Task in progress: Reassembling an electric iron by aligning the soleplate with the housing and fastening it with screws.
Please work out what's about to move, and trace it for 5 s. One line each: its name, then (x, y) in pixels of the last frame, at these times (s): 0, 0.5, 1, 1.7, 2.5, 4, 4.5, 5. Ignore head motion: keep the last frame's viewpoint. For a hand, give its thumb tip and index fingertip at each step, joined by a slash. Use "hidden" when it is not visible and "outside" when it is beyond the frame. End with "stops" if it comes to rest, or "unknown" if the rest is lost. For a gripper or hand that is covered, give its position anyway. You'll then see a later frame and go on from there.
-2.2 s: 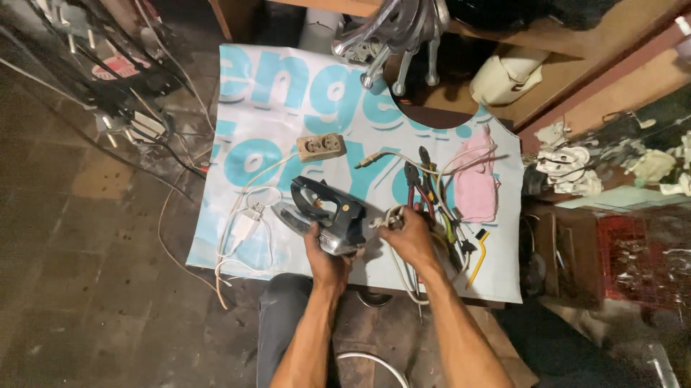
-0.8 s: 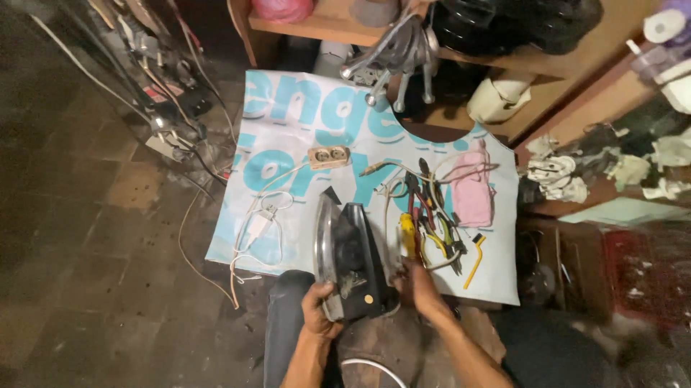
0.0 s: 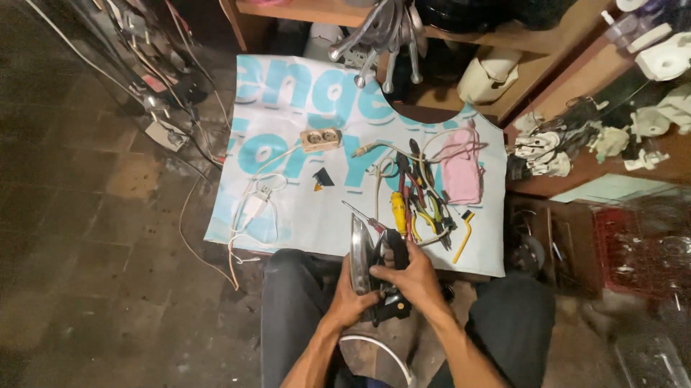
black electric iron with metal soleplate: (377, 267) (372, 279) (374, 280) (373, 286) (365, 275) (337, 276) (354, 286) (356, 284)
left hand: (375, 297)/(364, 249) (373, 305)/(362, 259) (368, 302)/(361, 263) (376, 308)/(369, 273) (368, 287)/(356, 273) (307, 266)/(343, 246) (323, 273)/(365, 258) (324, 269)/(355, 265)
right hand: (375, 273)/(386, 247) (365, 290)/(373, 275) (366, 291)/(377, 278) (365, 297)/(368, 282) (404, 236)/(393, 257) (392, 256)/(392, 243) (455, 246)/(457, 248) (419, 266)/(437, 266)

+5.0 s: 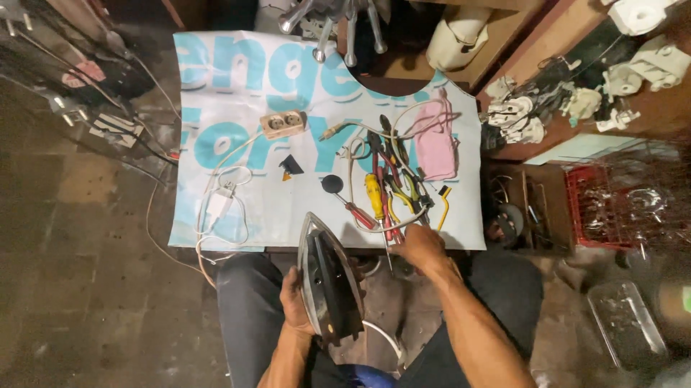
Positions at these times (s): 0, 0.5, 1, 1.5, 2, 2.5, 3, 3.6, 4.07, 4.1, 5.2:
black electric iron with metal soleplate: (329, 282) (329, 269) (334, 279) (345, 278) (347, 276) (354, 280) (360, 285) (367, 291) (376, 306) (376, 307) (365, 295)
red-handled screwdriver: (396, 234) (406, 232) (370, 286) (352, 293) (356, 286) (364, 288) (372, 291) (392, 291) (412, 311) (411, 311) (393, 309)
left hand: (293, 271)/(327, 262) (296, 268)/(323, 255) (303, 277)/(351, 253) (321, 275)/(346, 271) (327, 275)/(349, 265) (334, 284)/(351, 265) (329, 283)/(351, 273) (337, 278)/(362, 276) (350, 289)/(372, 292) (350, 290)/(371, 292) (336, 280)/(364, 280)
right hand: (394, 251)/(412, 249) (408, 235)/(416, 226) (383, 301)/(392, 271) (353, 304)/(364, 277) (353, 289)/(370, 265) (385, 307)/(389, 298) (400, 280)/(394, 273) (413, 289)/(410, 285) (429, 323)/(420, 315) (428, 323)/(420, 314) (403, 323)/(411, 319)

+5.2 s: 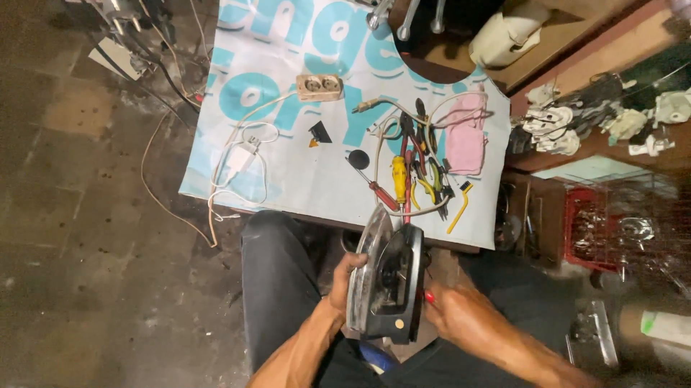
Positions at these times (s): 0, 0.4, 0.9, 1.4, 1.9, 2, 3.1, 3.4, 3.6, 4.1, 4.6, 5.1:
black electric iron with metal soleplate: (387, 278) (382, 272) (394, 276) (411, 293) (409, 296) (409, 296) (402, 293) (400, 292) (398, 283) (395, 279) (390, 277) (386, 280)
red-handled screwdriver: (429, 296) (432, 292) (452, 292) (448, 302) (454, 311) (452, 313) (446, 313) (444, 312) (442, 301) (446, 295) (440, 293) (432, 293)
left hand: (359, 258)/(387, 263) (353, 260)/(383, 260) (364, 253)/(392, 254) (389, 255)/(406, 270) (388, 263)/(407, 276) (384, 262)/(406, 276) (378, 269)/(402, 280) (376, 267)/(397, 280) (371, 261)/(397, 270) (366, 257)/(391, 264) (361, 255)/(387, 264) (358, 258)/(384, 266)
right hand: (428, 311)/(435, 309) (433, 308)/(426, 297) (453, 300)/(450, 291) (464, 307)/(462, 325) (456, 326)/(457, 323) (454, 328)/(455, 323) (450, 326)/(435, 296) (455, 329)/(452, 317) (444, 320)/(454, 322) (444, 309)/(446, 305) (442, 309)/(446, 301) (434, 302)/(441, 319)

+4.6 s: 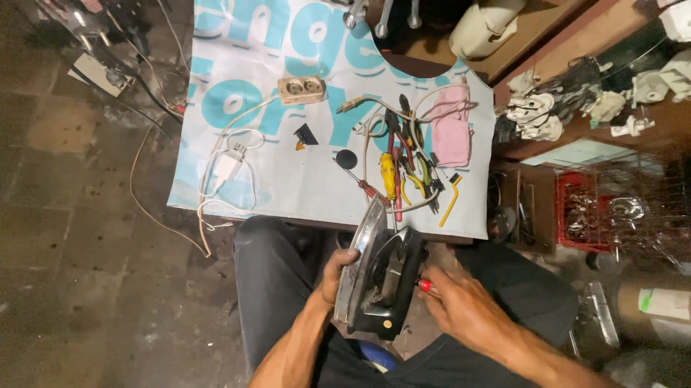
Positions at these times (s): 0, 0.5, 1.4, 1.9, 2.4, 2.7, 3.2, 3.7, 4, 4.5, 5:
black electric iron with metal soleplate: (379, 273) (376, 276) (357, 270) (349, 271) (346, 263) (343, 258) (356, 259) (402, 296) (405, 303) (404, 315) (448, 337)
red-handled screwdriver: (425, 285) (418, 285) (436, 293) (438, 244) (415, 193) (413, 188) (412, 189) (421, 207) stops
left hand: (349, 253)/(376, 260) (346, 256)/(373, 262) (329, 245)/(353, 237) (323, 246)/(356, 236) (319, 239)/(363, 227) (316, 233)/(364, 220) (327, 237)/(361, 223) (363, 263)/(394, 253) (372, 279)/(404, 262) (373, 289)/(405, 268) (419, 288)/(481, 298)
right hand: (431, 300)/(434, 291) (423, 294)/(431, 309) (433, 303)/(422, 288) (435, 255)/(433, 239) (409, 201)/(414, 192) (410, 196)/(414, 192) (411, 201)/(421, 189) (471, 237)/(473, 230) (460, 249)/(461, 240) (448, 251)/(449, 242) (482, 259)/(438, 303)

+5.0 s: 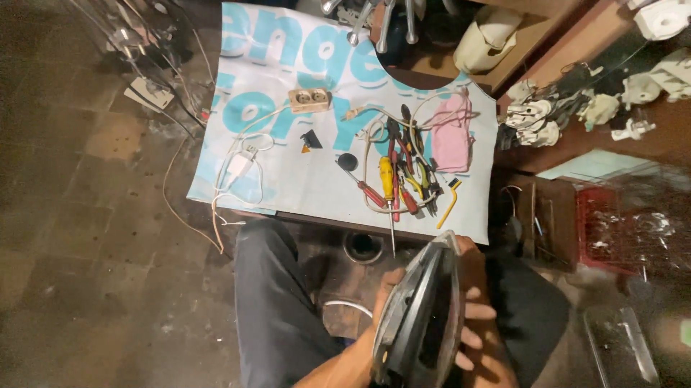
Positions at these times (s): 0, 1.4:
black electric iron with metal soleplate: (421, 318) (402, 311)
left hand: (398, 271)/(454, 281) (381, 275)/(412, 262)
right hand: (451, 240)/(401, 272) (436, 251)/(438, 247)

